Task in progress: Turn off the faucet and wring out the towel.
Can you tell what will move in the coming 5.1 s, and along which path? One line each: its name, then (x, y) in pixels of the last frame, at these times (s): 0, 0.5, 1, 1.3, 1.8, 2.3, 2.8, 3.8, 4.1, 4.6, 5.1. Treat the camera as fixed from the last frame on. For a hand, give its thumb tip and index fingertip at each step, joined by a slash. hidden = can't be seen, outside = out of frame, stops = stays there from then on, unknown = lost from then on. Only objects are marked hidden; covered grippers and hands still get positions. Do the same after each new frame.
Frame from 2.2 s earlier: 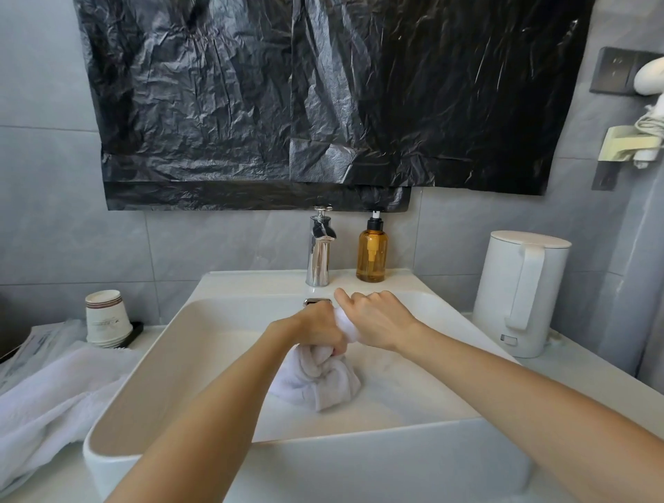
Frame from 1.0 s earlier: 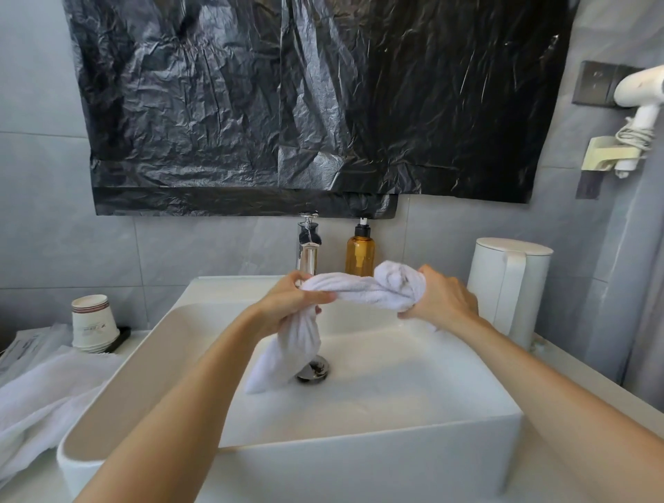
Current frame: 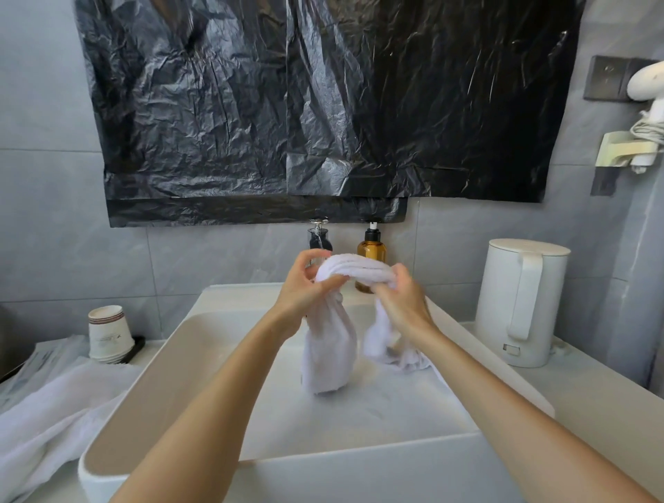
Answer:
white towel with orange hotel lettering: (351, 272) (350, 284) (356, 316) (367, 337) (355, 361) (321, 343) (319, 325) (327, 350) (314, 350) (329, 343) (320, 340)
left hand: (349, 277)/(333, 254) (325, 300)/(317, 292) (342, 290)/(348, 287) (333, 335)/(338, 265) (304, 311)/(320, 298) (312, 352)/(309, 348) (323, 349)/(320, 326) (297, 339)/(305, 324) (292, 358)/(296, 353) (281, 330)/(284, 323) (294, 377)/(291, 359)
right hand: (372, 279)/(380, 279) (381, 286)/(387, 281) (334, 329)/(351, 299) (352, 338)/(347, 320) (318, 353)/(313, 356) (329, 349)/(327, 331) (334, 331)/(322, 304) (325, 363)/(330, 343) (321, 355)/(324, 335) (307, 366)/(329, 335) (361, 356)/(348, 332)

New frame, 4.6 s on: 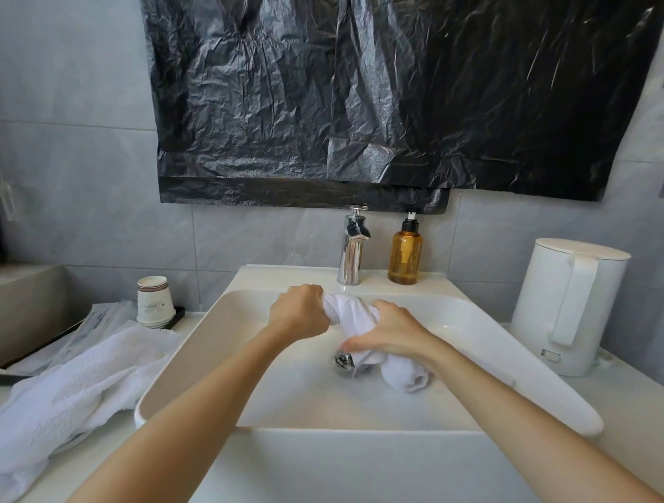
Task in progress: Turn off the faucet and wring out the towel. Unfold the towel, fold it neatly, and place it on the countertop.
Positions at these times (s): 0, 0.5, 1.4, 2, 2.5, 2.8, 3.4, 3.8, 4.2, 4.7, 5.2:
white towel with orange hotel lettering: (363, 330) (354, 326) (404, 358) (363, 332) (361, 340) (362, 329) (383, 312) (383, 292) (396, 248) (352, 267) (239, 453)
left hand: (316, 313)/(319, 307) (327, 360)/(326, 342) (357, 301)/(385, 300) (339, 324)/(348, 313) (327, 356)/(330, 346) (344, 348)/(339, 331) (385, 346)/(385, 290) (379, 300)/(376, 282) (339, 208)/(342, 203) (226, 126)/(266, 165) (87, 218)/(134, 268)
right hand: (341, 350)/(364, 322) (394, 346)/(382, 321) (370, 360)/(370, 356) (363, 346)/(369, 309) (360, 346)/(364, 309) (370, 350)/(379, 309) (394, 306)/(400, 297) (384, 302)/(398, 276) (366, 213)/(379, 193) (311, 149)/(312, 164) (211, 200)/(188, 200)

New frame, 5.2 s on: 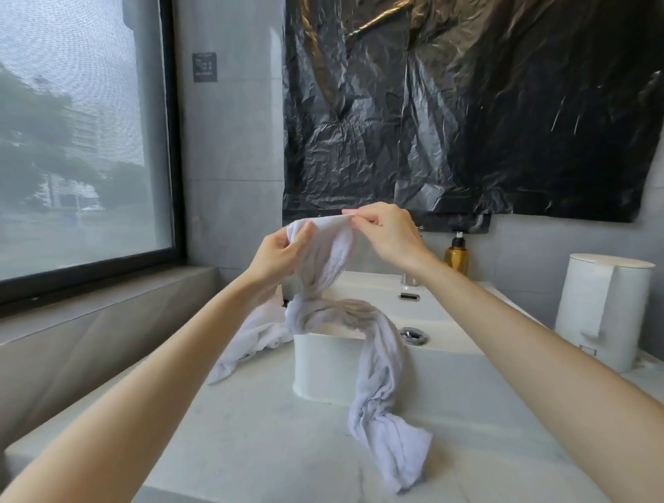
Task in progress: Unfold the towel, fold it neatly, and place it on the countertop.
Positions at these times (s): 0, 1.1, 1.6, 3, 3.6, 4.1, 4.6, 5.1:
white towel with orange hotel lettering: (358, 322) (258, 277) (220, 343) (195, 385) (199, 390) (227, 314) (239, 353) (228, 364)
left hand: (313, 221)/(318, 242) (196, 123)/(175, 125) (187, 276)/(179, 230) (138, 243)/(144, 250) (99, 250)/(113, 248) (93, 240)/(97, 209) (153, 296)/(169, 287) (184, 270)/(176, 288)
right hand: (353, 215)/(340, 215) (265, 204)/(298, 177) (230, 241)/(243, 237) (195, 324)/(205, 339) (235, 378)/(232, 377) (216, 236)/(223, 231) (232, 274)/(240, 273) (218, 318)/(234, 319)

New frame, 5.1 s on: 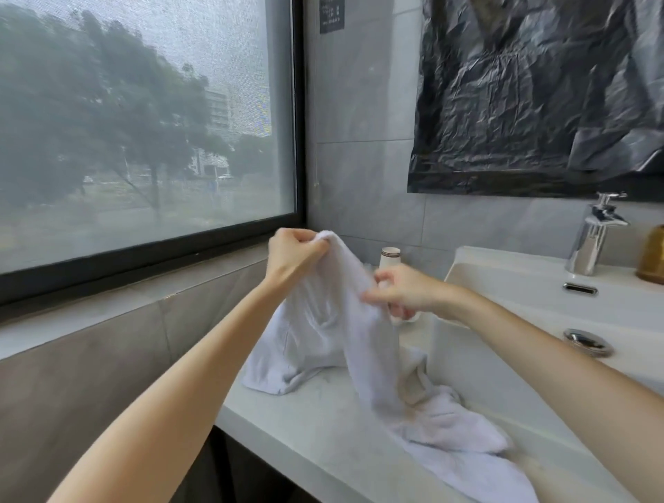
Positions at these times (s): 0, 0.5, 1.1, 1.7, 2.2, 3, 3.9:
white towel with orange hotel lettering: (368, 347) (369, 335) (352, 323) (331, 365) (331, 376) (342, 352) (288, 325)
left hand: (324, 240)/(317, 259) (255, 240)/(245, 246) (282, 267)/(271, 277) (243, 308)/(249, 314) (256, 295)/(263, 308) (297, 263)/(317, 271) (237, 196)/(256, 194)
right hand: (357, 296)/(375, 299) (387, 262)/(404, 281) (392, 243)/(395, 247) (343, 327)/(348, 298) (308, 351)/(313, 345) (296, 262)/(310, 267) (333, 344)/(341, 330)

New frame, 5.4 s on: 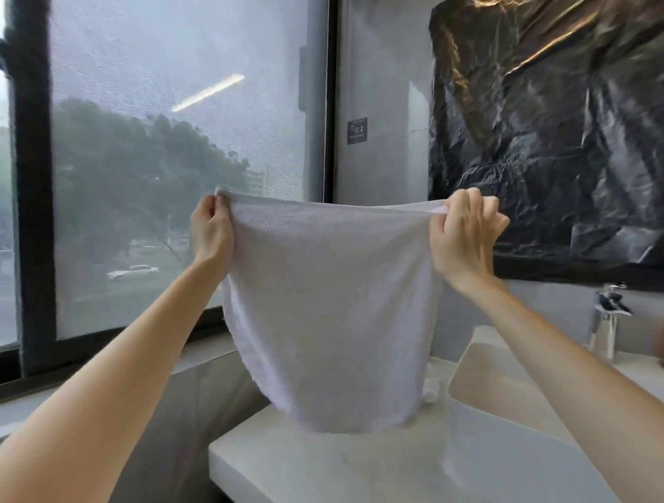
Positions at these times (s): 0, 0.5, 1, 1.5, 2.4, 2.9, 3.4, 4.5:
white towel with orange hotel lettering: (332, 311) (328, 420) (337, 406) (342, 405) (338, 430) (354, 424) (323, 408) (333, 474)
left hand: (219, 196)/(229, 215) (244, 282)/(247, 299) (271, 301)/(275, 306) (270, 338)/(279, 335) (253, 401)/(266, 408) (337, 397)/(332, 402) (340, 364)/(330, 368) (305, 414)/(297, 419)
right hand: (453, 209)/(448, 217) (420, 303)/(430, 312) (428, 317)/(422, 314) (426, 337)/(416, 338) (404, 419)/(403, 411) (335, 453)/(340, 447) (362, 446)/(358, 428) (380, 434)/(372, 428)

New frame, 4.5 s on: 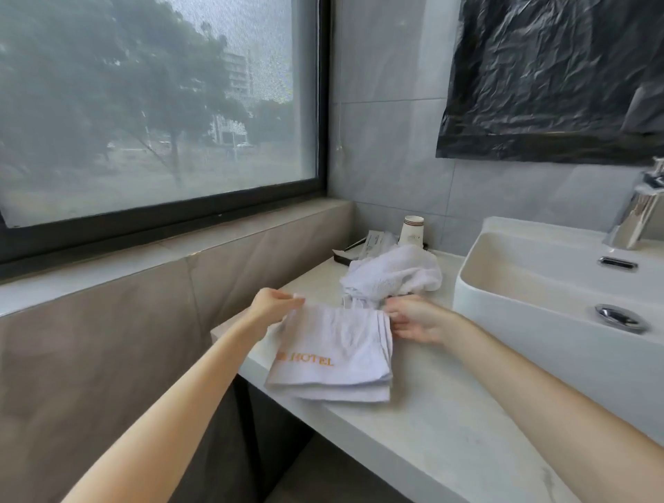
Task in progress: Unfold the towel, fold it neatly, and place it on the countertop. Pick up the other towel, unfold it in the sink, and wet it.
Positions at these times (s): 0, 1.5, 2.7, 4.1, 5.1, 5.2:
white towel with orange hotel lettering: (334, 351) (331, 348) (266, 322) (256, 319) hidden hidden
plain white towel: (392, 274) (392, 274) (392, 274) (422, 202) (634, 306) (635, 310)
left hand: (305, 299)/(297, 305) (323, 333)/(322, 314) (254, 321)/(239, 309) (400, 224)/(395, 210) (598, 262)/(573, 236) (588, 256)/(576, 247)
right hand: (381, 316)/(373, 311) (346, 338)/(346, 316) (298, 307)/(285, 299) (482, 133)/(444, 119) outside outside

